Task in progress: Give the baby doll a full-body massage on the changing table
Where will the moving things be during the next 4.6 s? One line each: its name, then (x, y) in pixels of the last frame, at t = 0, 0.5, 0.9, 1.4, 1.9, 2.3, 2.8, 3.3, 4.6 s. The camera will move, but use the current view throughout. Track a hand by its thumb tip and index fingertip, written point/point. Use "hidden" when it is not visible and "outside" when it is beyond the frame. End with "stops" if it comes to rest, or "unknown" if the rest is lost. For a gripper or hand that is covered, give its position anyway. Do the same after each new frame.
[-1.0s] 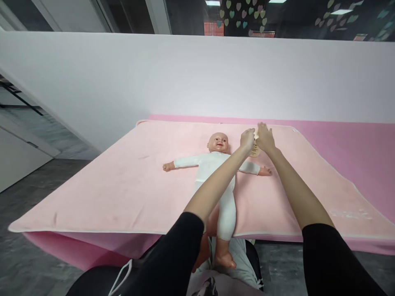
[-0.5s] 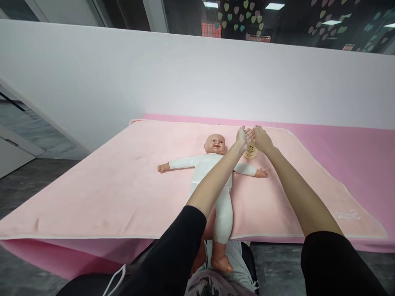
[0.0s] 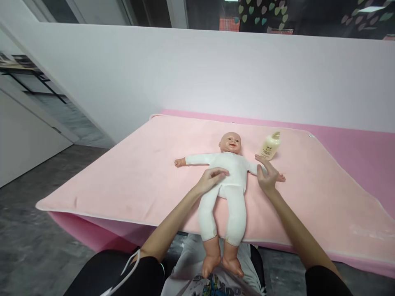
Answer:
left hand: (225, 174)/(228, 173) (236, 181)/(238, 167) (224, 161)/(223, 152) (214, 158)/(218, 154) (214, 157)/(217, 152) (236, 185)/(245, 176) (236, 174)/(239, 163) (221, 161)/(224, 152) (212, 162)/(221, 159)
right hand: (260, 166)/(254, 159) (236, 165)/(230, 162) (232, 172)/(225, 175) (221, 179)/(211, 173) (227, 169)/(224, 160) (243, 167)/(241, 160) (244, 166)/(241, 162) (223, 182)/(215, 183) (223, 168)/(221, 161)

